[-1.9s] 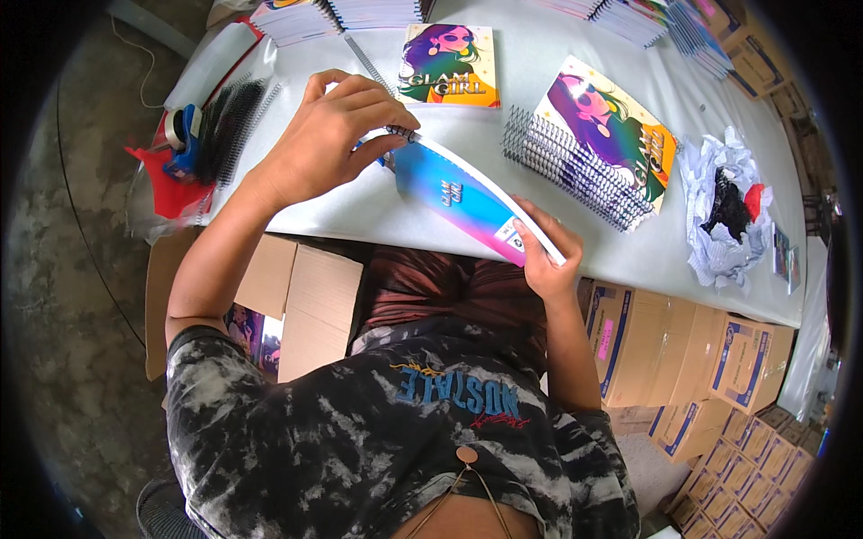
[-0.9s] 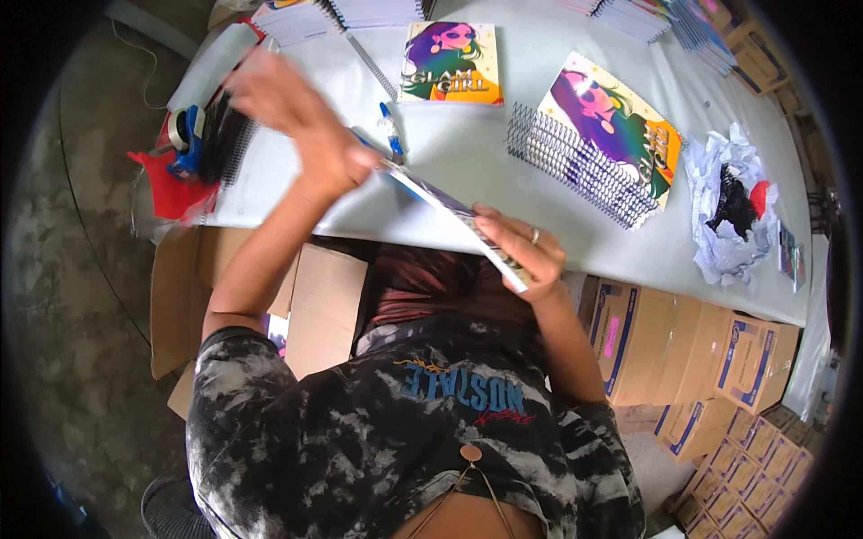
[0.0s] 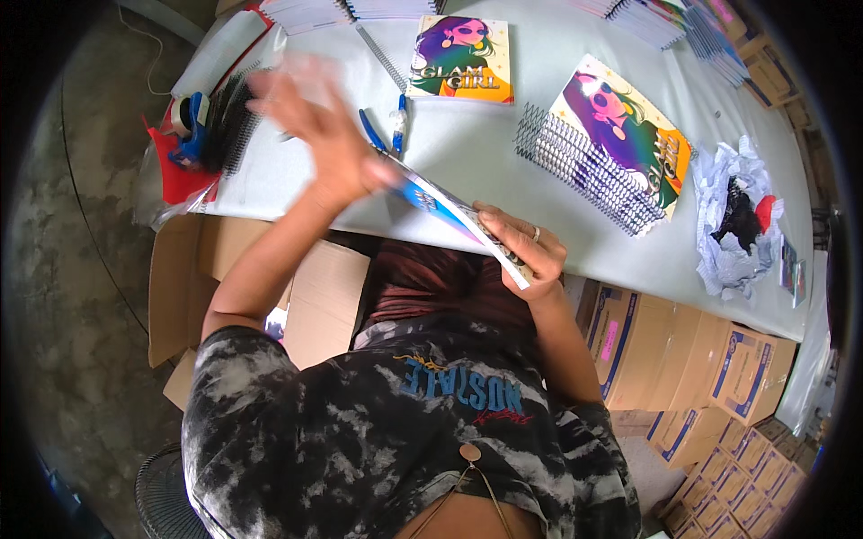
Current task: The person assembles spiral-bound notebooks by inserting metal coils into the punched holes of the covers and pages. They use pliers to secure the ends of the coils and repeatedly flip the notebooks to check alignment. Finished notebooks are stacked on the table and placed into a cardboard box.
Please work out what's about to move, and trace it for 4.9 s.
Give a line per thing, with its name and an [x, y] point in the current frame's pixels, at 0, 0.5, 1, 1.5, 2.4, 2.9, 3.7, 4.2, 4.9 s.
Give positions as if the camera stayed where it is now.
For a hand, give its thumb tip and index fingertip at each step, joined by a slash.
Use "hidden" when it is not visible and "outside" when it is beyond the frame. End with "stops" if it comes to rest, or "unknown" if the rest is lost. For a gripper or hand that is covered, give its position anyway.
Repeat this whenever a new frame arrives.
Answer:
Glam Girl notebook: [452, 216] [466, 206] [459, 224] [472, 200] [484, 211] [480, 196] [468, 197] [483, 200] [461, 209]
black spiral coil: hidden [333, 65] [355, 97] [375, 127] [316, 122] [349, 121] [364, 125] [346, 104] [319, 126]
left hand: [429, 242]/[386, 138] [453, 134]/[403, 87] [432, 221]/[377, 105] [410, 146]/[423, 127] [428, 160]/[432, 142] [442, 158]/[435, 70] [409, 145]/[421, 124] [415, 151]/[423, 136] [438, 253]/[427, 146]
right hand: [494, 232]/[496, 208] [511, 224]/[506, 198] [496, 238]/[490, 212] [525, 217]/[521, 192] [523, 223]/[513, 198] [522, 218]/[518, 190] [516, 212]/[513, 191] [516, 217]/[512, 195] [499, 228]/[495, 201]

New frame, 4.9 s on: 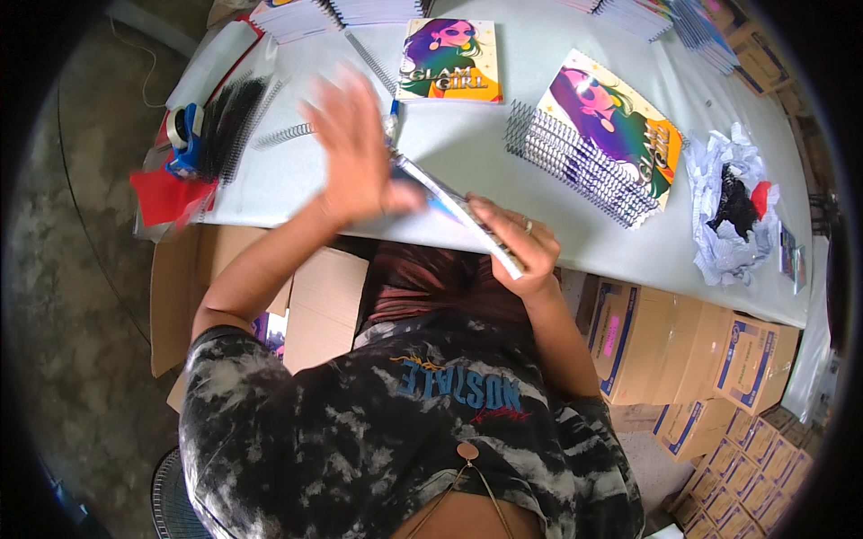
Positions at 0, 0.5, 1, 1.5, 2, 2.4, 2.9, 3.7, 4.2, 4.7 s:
Glam Girl notebook: [452, 208] [448, 210] [454, 200] [491, 202] [474, 198] [474, 205] [471, 212] [456, 201] [431, 165] [475, 235]
black spiral coil: [310, 131] [374, 158] [367, 159] [362, 115] [389, 118] [389, 128] [383, 126] [404, 148] [400, 132] hidden
left hand: [432, 252]/[417, 147] [426, 223]/[361, 114] [450, 272]/[431, 162] [484, 172]/[451, 138] [463, 251]/[441, 154] [474, 217]/[458, 146] [460, 281]/[465, 170] [457, 257]/[435, 127] [457, 304]/[467, 211] [482, 285]/[470, 147]
right hand: [491, 225]/[485, 199] [484, 229]/[480, 203] [487, 226]/[480, 199] [499, 202]/[497, 173] [491, 215]/[488, 189] [488, 215]/[490, 184] [484, 221]/[480, 186] [473, 218]/[467, 185] [478, 225]/[473, 181] [460, 231]/[458, 185]

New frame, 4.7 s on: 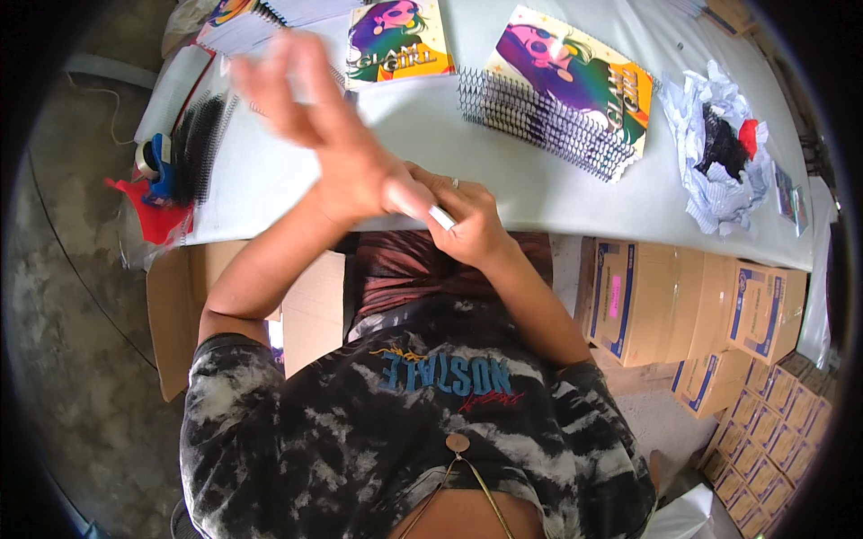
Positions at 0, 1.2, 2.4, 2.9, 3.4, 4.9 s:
Glam Girl notebook: [437, 213] [393, 259] [449, 231] [465, 236] [508, 216] [573, 63]
Glam Girl notebook: [398, 39] [398, 39] [398, 39] [398, 39] [398, 39] [407, 124]
black spiral coil: hidden [394, 181] [461, 202] [507, 219] [555, 212] [588, 30]
left hand: [451, 262]/[408, 125] [372, 189]/[378, 178] [446, 208]/[455, 196] [456, 212]/[465, 198] [475, 211]/[477, 189] [393, 178]/[401, 170]
right hand: [423, 211]/[409, 165] [399, 199]/[389, 161] [472, 215]/[474, 200] [480, 220]/[490, 205] [526, 206]/[542, 186] [431, 192]/[418, 147]

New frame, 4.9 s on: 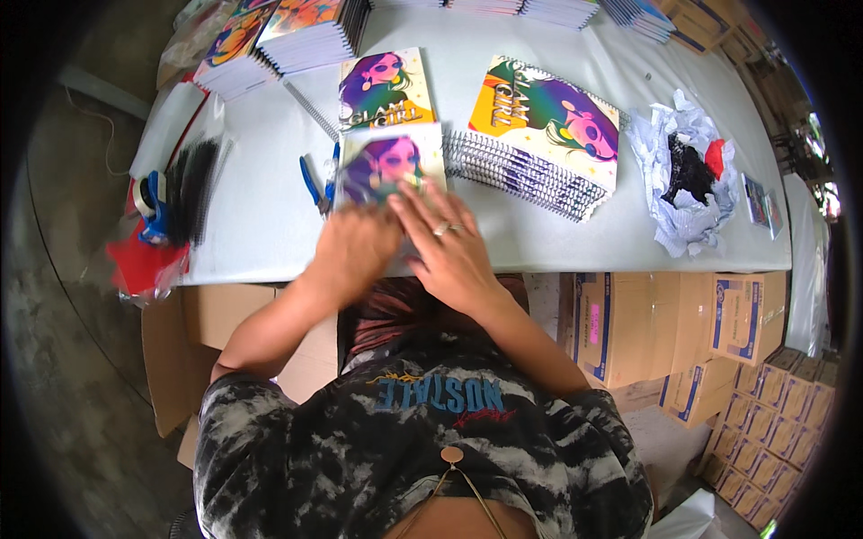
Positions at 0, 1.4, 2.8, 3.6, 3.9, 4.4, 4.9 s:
Glam Girl notebook: [391, 175] [439, 199] [429, 205] [410, 244] [416, 246] [424, 237] [418, 253]
black spiral coil: hidden [200, 154] [307, 131] [287, 162] [302, 181] [334, 174] [322, 167]
left hand: [381, 229]/[388, 221] [210, 157]/[206, 156] [333, 168]/[335, 140] [373, 237]/[310, 164] [380, 264]/[330, 200] [412, 306]/[387, 226] [422, 288]/[397, 204]
right hand: [417, 242]/[404, 201] [488, 214]/[487, 187] [475, 219]/[464, 198] [450, 267]/[447, 239] [444, 266]/[440, 240] [446, 261]/[444, 233] [432, 255]/[428, 224]

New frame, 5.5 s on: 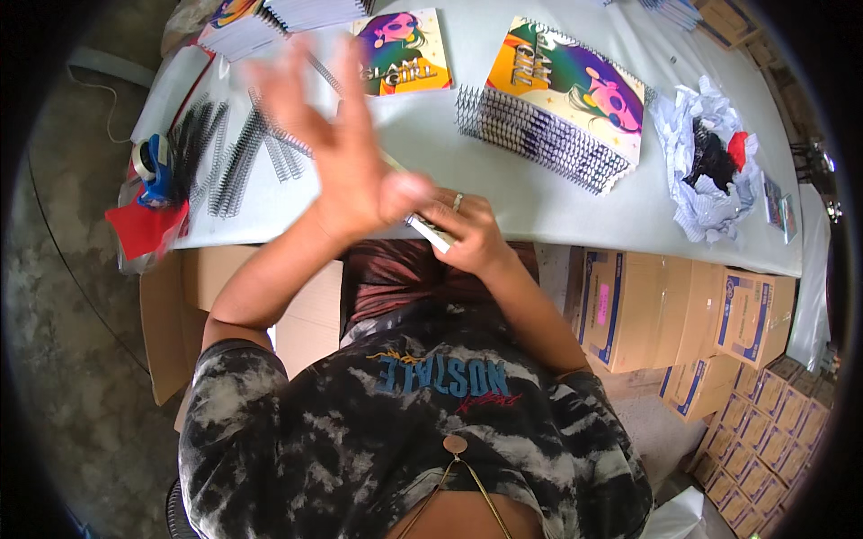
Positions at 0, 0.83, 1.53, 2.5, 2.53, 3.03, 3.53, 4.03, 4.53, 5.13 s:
Glam Girl notebook: [421, 222] [428, 229] [427, 216] [575, 85] stops
Glam Girl notebook: [405, 51] [405, 51] [405, 51] [405, 51] [405, 51] [407, 50] [406, 32] [414, 204] [444, 166] [464, 168]
black spiral coil: [307, 148] [376, 159] [447, 175] [557, 121] stops
left hand: [422, 221]/[395, 132] [383, 233]/[405, 140] [397, 177]/[404, 164] [482, 50]/[471, 44] [472, 42]/[463, 36] [422, 104]/[421, 68] [308, 130]/[320, 112] [381, 177]/[328, 94] [400, 161]/[380, 146] [403, 164]/[398, 137]
right hand: [426, 221]/[412, 191] [401, 218]/[393, 180] [420, 185]/[429, 177] [621, 148]/[641, 143] [622, 148]/[642, 144] [576, 213]/[600, 199] [511, 127]/[473, 82] [526, 205]/[499, 175] [516, 180]/[519, 146] [502, 173]/[506, 165]

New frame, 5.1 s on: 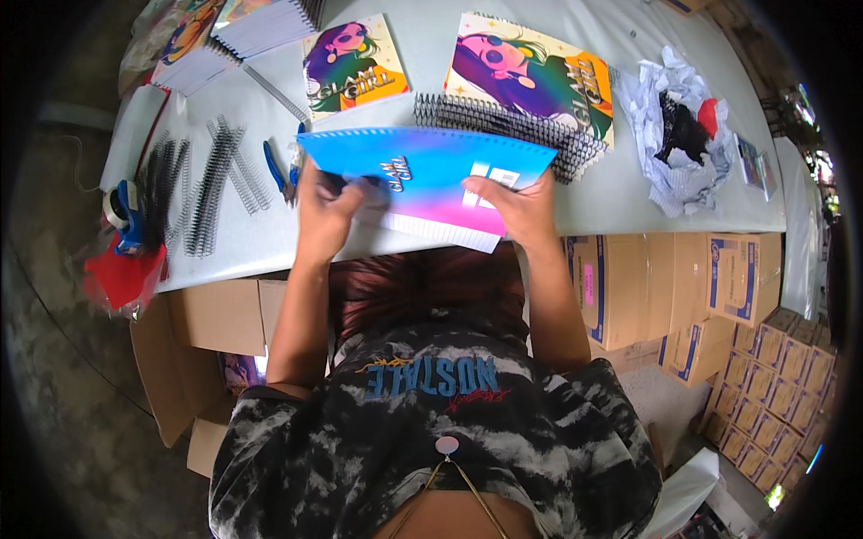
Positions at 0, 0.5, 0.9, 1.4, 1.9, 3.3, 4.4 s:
Glam Girl notebook: [429, 178] [424, 174] [419, 180] [439, 165] [431, 166] [422, 189] [390, 236]
black spiral coil: [276, 94] [276, 94] [277, 90] [274, 72] [325, 131] [318, 130] [264, 175]
left hand: [367, 182]/[358, 154] [371, 187]/[359, 153] [299, 120]/[301, 107] [269, 78]/[292, 57] [323, 125]/[331, 148] [362, 138]/[305, 53] [386, 304]/[362, 254]
right hand: [467, 178]/[470, 169] [458, 198]/[460, 176] [474, 194]/[463, 170] [500, 183]/[499, 156] [494, 183]/[491, 158] [471, 205]/[463, 179] [423, 245]/[418, 223]

